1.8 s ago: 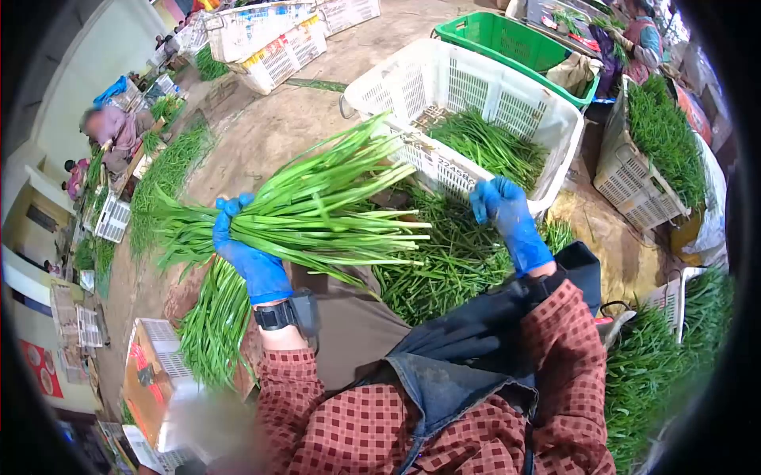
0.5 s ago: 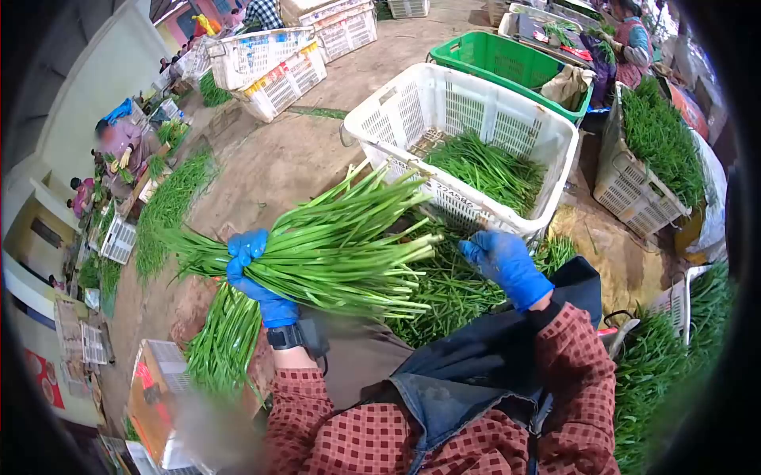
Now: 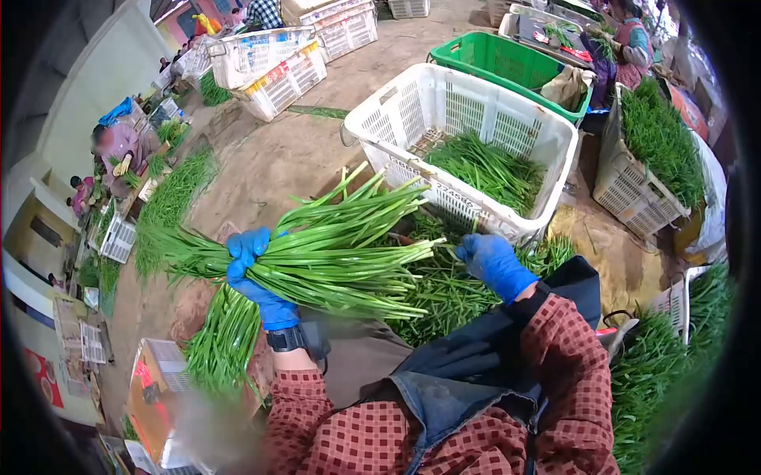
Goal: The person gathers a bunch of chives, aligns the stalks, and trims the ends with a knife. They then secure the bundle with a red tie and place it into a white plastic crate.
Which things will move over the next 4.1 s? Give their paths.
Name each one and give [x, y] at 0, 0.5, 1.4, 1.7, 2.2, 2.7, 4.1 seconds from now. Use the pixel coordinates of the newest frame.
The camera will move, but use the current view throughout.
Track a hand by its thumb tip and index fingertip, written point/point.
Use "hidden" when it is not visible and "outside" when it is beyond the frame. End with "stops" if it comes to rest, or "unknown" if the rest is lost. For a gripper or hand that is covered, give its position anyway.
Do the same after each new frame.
left hand: [244, 262]/[237, 255] [263, 261]/[254, 251] [250, 270]/[246, 267] [250, 271]/[245, 265] [265, 260]/[259, 251] [252, 275]/[246, 269] [262, 241]/[261, 224]
right hand: [458, 252]/[461, 250] [430, 223]/[423, 207] [487, 236]/[488, 237] [431, 230]/[427, 236] [419, 287]/[414, 276] [477, 228]/[470, 219] [469, 240]/[479, 244]

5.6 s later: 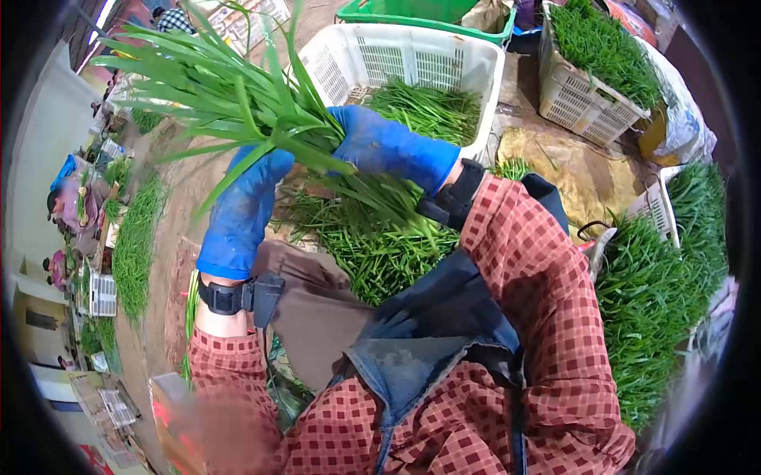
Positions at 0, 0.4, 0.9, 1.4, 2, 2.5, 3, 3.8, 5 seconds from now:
bunch of green chives: [291, 128] [288, 197] [283, 217] [269, 207] [268, 198] [263, 200] [255, 203] [252, 204] [251, 221]
left hand: [278, 165]/[282, 130] [289, 191]/[301, 169] [234, 197]/[242, 177] [216, 205]/[221, 193] [228, 209]/[234, 200] [226, 210]/[231, 204] [222, 212]/[227, 207] [207, 224]/[205, 209] [199, 222]/[203, 222]
right hand: [315, 167]/[303, 140] [311, 210]/[286, 189] [358, 182]/[356, 174] [369, 172]/[362, 162] [363, 157]/[362, 156] [320, 195]/[323, 188] [358, 170]/[355, 177] [359, 226]/[377, 220] [380, 210]/[375, 196]

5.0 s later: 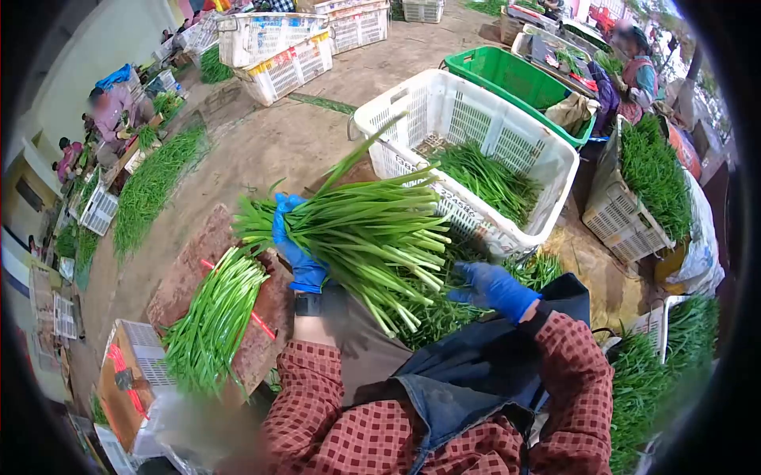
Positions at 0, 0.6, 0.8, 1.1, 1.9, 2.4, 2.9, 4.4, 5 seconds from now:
bunch of green chives: [339, 232] [341, 237] [340, 243] [343, 235] [337, 224] [347, 233] [357, 242] [361, 248] [359, 251]
left hand: [280, 207]/[287, 209] [291, 205]/[298, 202] [292, 208]/[293, 200] [289, 212]/[291, 193] [329, 202]/[332, 177] [333, 218]/[341, 204] [343, 230]/[347, 210] [335, 224]/[335, 203] [316, 225]/[327, 218]
right hand: [459, 268]/[455, 253] [417, 308]/[414, 295] [423, 304]/[418, 292] [442, 306]/[436, 285] [420, 263]/[414, 223] [423, 256]/[415, 236] [471, 218]/[464, 211] [483, 233]/[479, 236] [493, 246]/[492, 229]

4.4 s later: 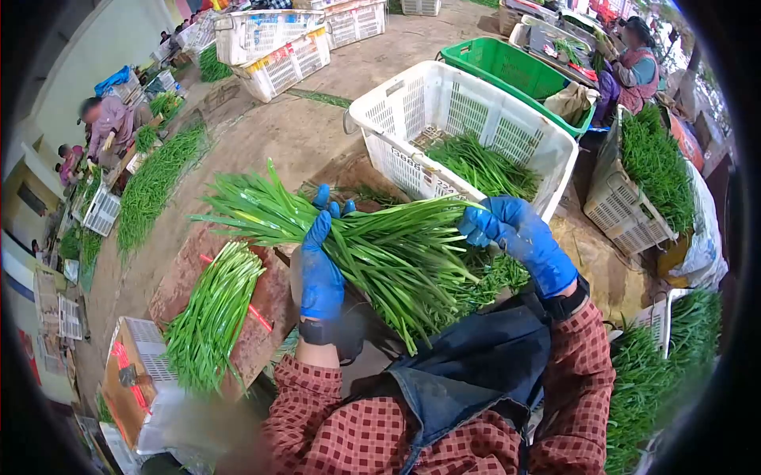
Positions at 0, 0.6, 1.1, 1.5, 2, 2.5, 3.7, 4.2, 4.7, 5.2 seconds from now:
bunch of green chives: [351, 237] [350, 241] [349, 241] [329, 228] [331, 223] [331, 228] [307, 239] [317, 244] [338, 214] [428, 176]
left hand: [323, 214]/[325, 194] [307, 216]/[318, 209] [300, 217]/[310, 208] [259, 213]/[265, 198] [261, 213]/[261, 201] [264, 210]/[269, 203] [266, 231]/[276, 204] [282, 226]/[282, 220] [359, 214]/[355, 196] [454, 177]/[443, 150]
right hand: [472, 221]/[469, 225] [484, 234]/[484, 217] [475, 212]/[467, 214] [462, 253]/[464, 245] [444, 245]/[432, 239] [499, 226]/[493, 227] [383, 203]/[369, 216] [427, 254]/[418, 276] [391, 277]/[413, 173] [418, 230]/[417, 178]

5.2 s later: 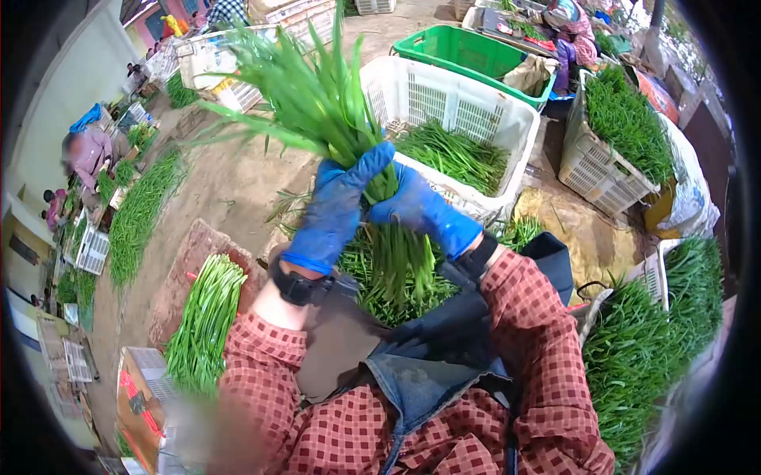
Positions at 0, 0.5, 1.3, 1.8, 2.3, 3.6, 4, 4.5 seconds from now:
bunch of green chives: [363, 160] [350, 220] [283, 165] [423, 220] [421, 273] [376, 313] [389, 324] [371, 312]
left hand: [380, 156]/[373, 135] [347, 205]/[367, 171] [330, 183]/[328, 162] [413, 255]/[445, 225] [352, 259]/[356, 239] [358, 293]/[360, 236] [365, 292]/[361, 258] [349, 279]/[347, 234]
right hand: [362, 212]/[358, 165] [358, 236]/[342, 226] [375, 167]/[330, 197] [424, 177]/[408, 181] [418, 294]/[398, 262] [348, 240]/[352, 223] [303, 287]/[293, 258] [359, 316]/[346, 290]

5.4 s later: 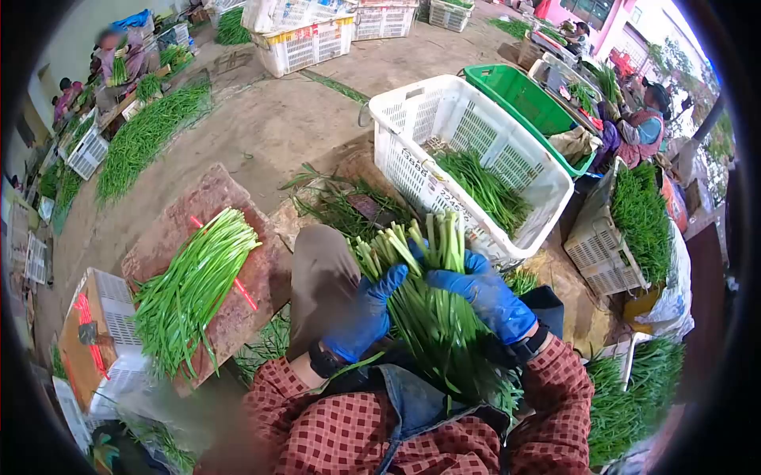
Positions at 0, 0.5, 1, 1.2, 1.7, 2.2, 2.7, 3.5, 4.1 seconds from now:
bunch of green chives: [438, 309] [404, 309] [334, 286] [189, 278] [102, 271] [183, 265] [188, 265] [219, 275] [199, 272]
small bunch of green chives: hidden [460, 301] [525, 272] [528, 270] [486, 259] [447, 243] [415, 212] [550, 356] [484, 375]
left hand: [402, 270]/[409, 251] [400, 269]/[407, 254] [274, 209]/[292, 208] [103, 174]/[118, 167] [167, 215]/[145, 194] [232, 234]/[210, 222] [246, 270]/[215, 211] [229, 263]/[230, 229] [214, 260]/[215, 228]
right hand: [431, 275]/[425, 256] [442, 265]/[430, 254] [564, 193]/[549, 183] [574, 188]/[562, 179] [496, 170]/[491, 172] [439, 176]/[439, 176] [402, 153]/[402, 151] [562, 318]/[557, 322] [511, 350]/[509, 352]

